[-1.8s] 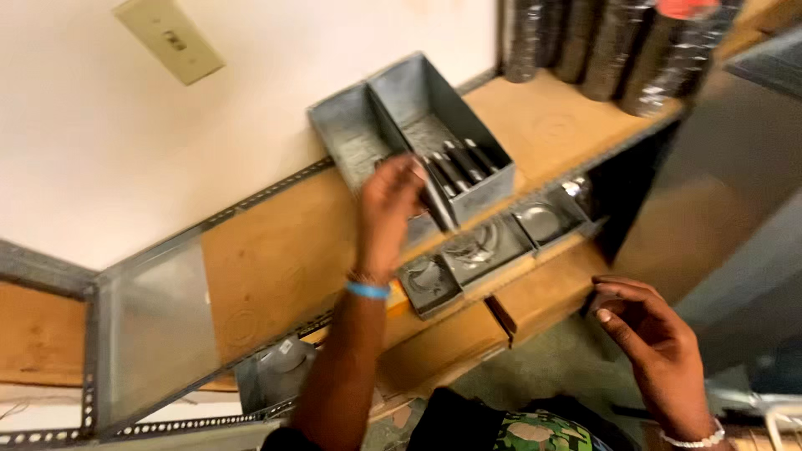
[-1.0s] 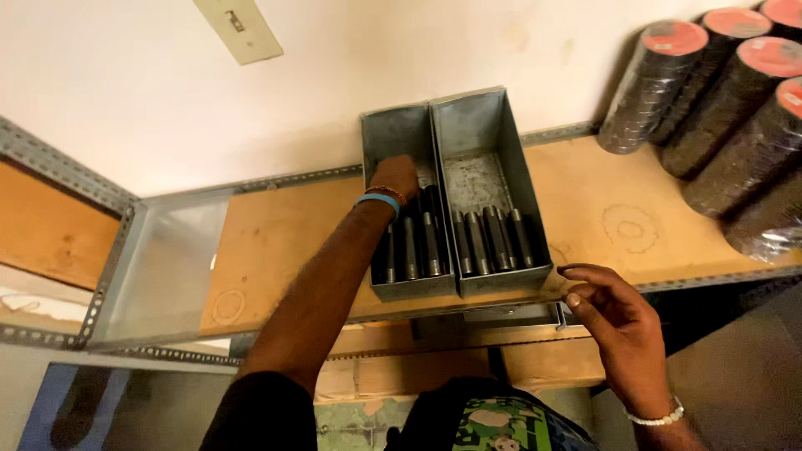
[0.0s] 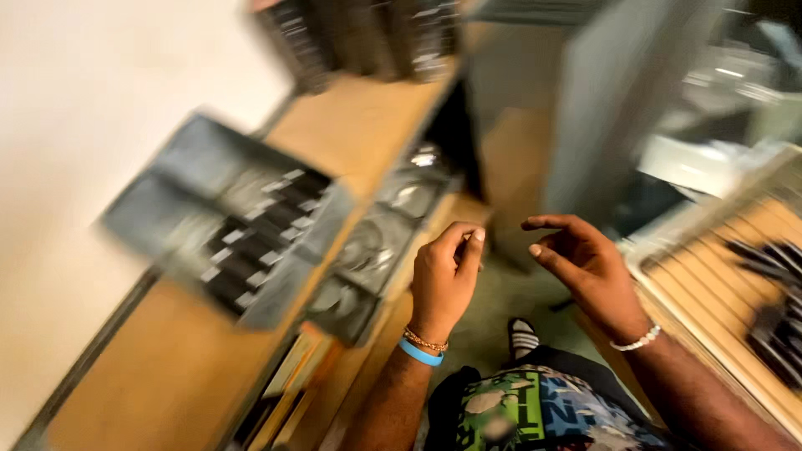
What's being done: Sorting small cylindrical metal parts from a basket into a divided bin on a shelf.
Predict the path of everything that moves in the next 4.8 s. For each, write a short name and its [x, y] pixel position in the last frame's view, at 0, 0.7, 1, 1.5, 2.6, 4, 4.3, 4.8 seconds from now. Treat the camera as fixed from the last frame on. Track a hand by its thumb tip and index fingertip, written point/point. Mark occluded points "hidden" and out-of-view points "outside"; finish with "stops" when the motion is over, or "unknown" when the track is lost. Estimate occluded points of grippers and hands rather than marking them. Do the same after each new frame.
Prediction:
black threaded metal pipe: hidden [740, 272] [740, 272] [725, 266] [270, 188] hidden hidden hidden
left hand: [477, 233]/[485, 239] [726, 289]/[724, 280] [727, 283]/[744, 272] [719, 278]/[715, 267] [272, 175]/[230, 154] [436, 206]/[431, 194] [572, 242]/[567, 229] [723, 287]/[725, 274]
right hand: [530, 250]/[533, 216] outside outside outside [446, 249]/[435, 210] [476, 220]/[479, 181] [604, 269]/[629, 230] outside

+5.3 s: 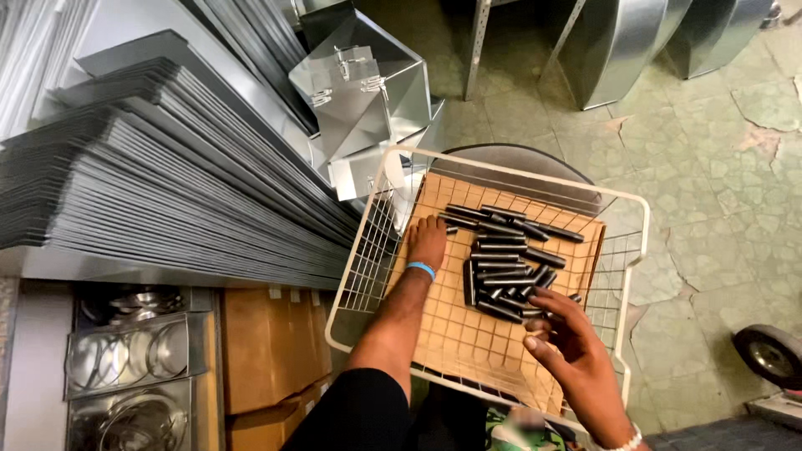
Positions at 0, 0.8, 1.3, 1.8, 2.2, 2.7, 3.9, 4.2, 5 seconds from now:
black threaded metal pipe: [449, 231] outside outside outside outside stops
black threaded metal pipe: [469, 282] [469, 282] [469, 282] [469, 282] [469, 282] [469, 282] [469, 282] [463, 270] outside
left hand: [435, 234]/[439, 224] [193, 449]/[159, 423] outside outside outside outside [480, 289]/[459, 287] [469, 281]/[458, 280] outside
right hand: [529, 339]/[532, 303] outside/[257, 430] outside outside outside outside [540, 370]/[547, 322] [578, 364]/[580, 320] outside/[229, 430]

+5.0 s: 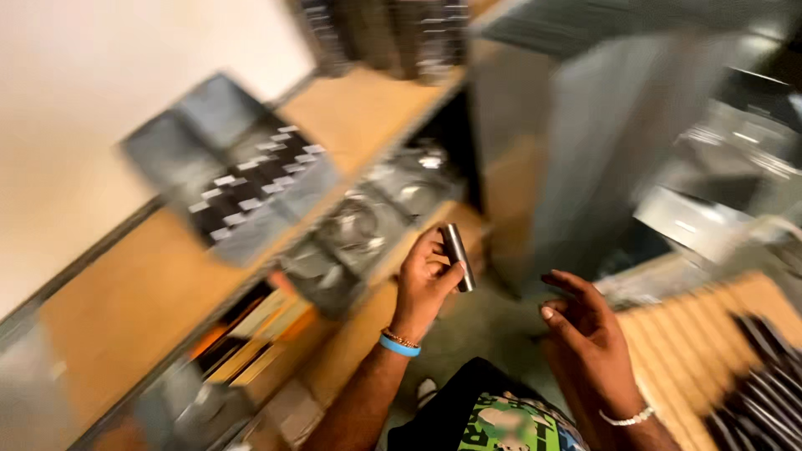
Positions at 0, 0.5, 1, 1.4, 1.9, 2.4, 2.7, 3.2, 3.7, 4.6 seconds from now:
black threaded metal pipe: [457, 258] [225, 206] [225, 192] [222, 179] hidden hidden hidden hidden hidden hidden
black threaded metal pipe: hidden hidden hidden hidden hidden hidden hidden [739, 393] [659, 344] [240, 110]
left hand: [461, 264]/[447, 228] [237, 202]/[203, 181] [240, 183]/[206, 177] [232, 171]/[210, 169] [386, 222]/[382, 210] [604, 360]/[604, 330] [703, 423]/[710, 408] [725, 418]/[722, 403] [659, 334]/[647, 322] [226, 86]/[214, 88]
right hand: [546, 314]/[552, 278] [399, 251]/[396, 218] [367, 186]/[355, 161] [359, 182]/[350, 158] [440, 231]/[447, 202] [636, 370]/[681, 353] outside outside [733, 408]/[745, 380] [409, 239]/[403, 222]

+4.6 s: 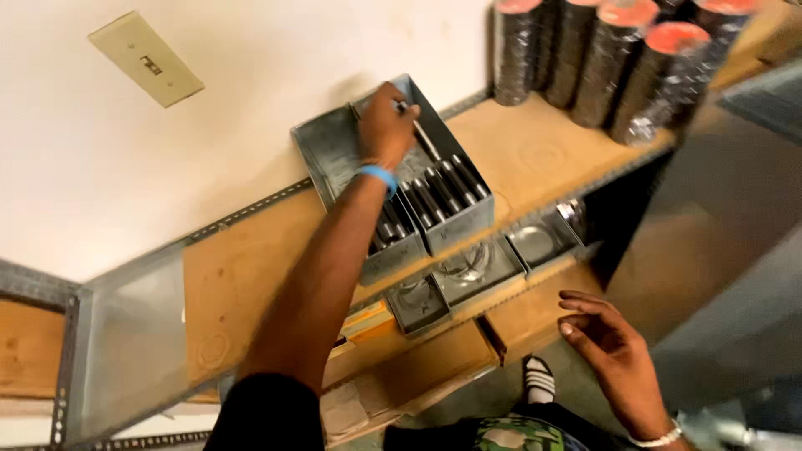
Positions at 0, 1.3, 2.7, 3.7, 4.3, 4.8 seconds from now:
black threaded metal pipe: hidden hidden outside [428, 170] hidden hidden
left hand: [415, 106]/[405, 107] [601, 280]/[601, 263] outside [410, 137]/[406, 135] [408, 163]/[411, 172] [425, 158]/[417, 166]
right hand: [565, 331]/[564, 309] [633, 347]/[645, 320] outside [595, 363]/[599, 336] [555, 219]/[550, 201] [554, 225]/[551, 203]

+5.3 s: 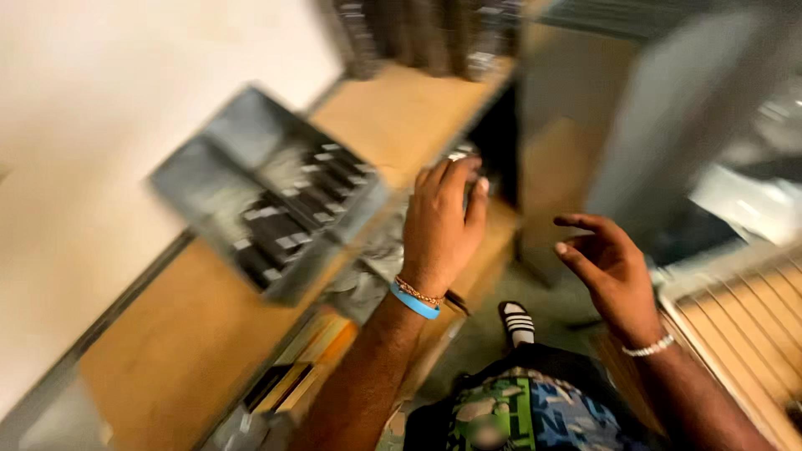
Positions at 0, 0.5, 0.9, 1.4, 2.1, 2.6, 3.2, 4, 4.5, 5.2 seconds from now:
black threaded metal pipe: hidden hidden [785, 385] outside [396, 281] [251, 250] [253, 255] hidden hidden hidden
black threaded metal pipe: hidden hidden hidden hidden hidden hidden hidden [783, 374] [783, 374] [745, 335]
left hand: [481, 184]/[480, 164] [728, 361]/[728, 346] outside/[788, 392] outside [378, 259]/[370, 237] [233, 221]/[234, 239] [222, 215]/[220, 217] [681, 344]/[673, 331] [733, 363]/[744, 362] [737, 336]/[729, 319]
right hand: [559, 249]/[561, 223] [782, 385]/outside outside outside [561, 322]/[557, 292] [461, 253]/[452, 233] [426, 226]/[417, 206] [709, 372]/[732, 340] outside outside

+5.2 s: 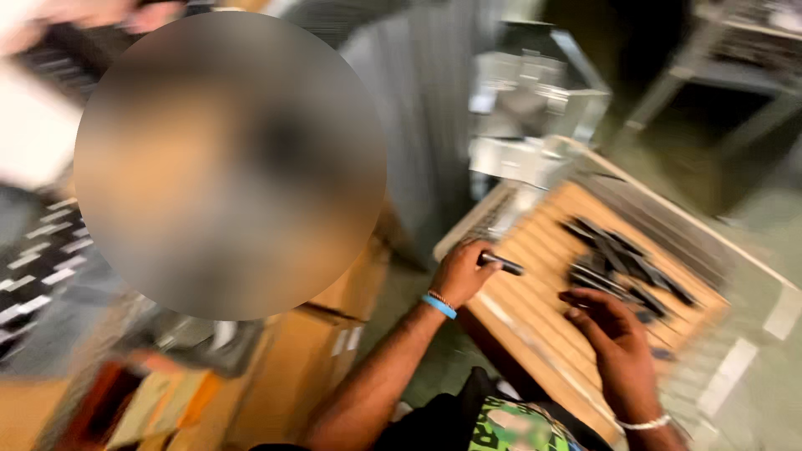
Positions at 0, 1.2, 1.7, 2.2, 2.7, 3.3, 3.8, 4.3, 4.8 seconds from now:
black threaded metal pipe: hidden hidden hidden hidden hidden [570, 302] [498, 261] [155, 270] outside
left hand: [499, 265]/[493, 254] [38, 221]/[45, 224] [87, 268]/[71, 266] [219, 190]/[196, 195] [485, 297]/[487, 284] [552, 299]/[552, 293] [493, 256]/[494, 249] [123, 252]/[121, 247] outside
right hand: [570, 313]/[570, 294] [253, 206]/[248, 202] [255, 183]/[245, 178] [340, 222]/[345, 196] [504, 302]/[539, 272] [658, 374]/[672, 348] [539, 301]/[546, 273] [318, 293]/[318, 256] [221, 253]/[210, 221]

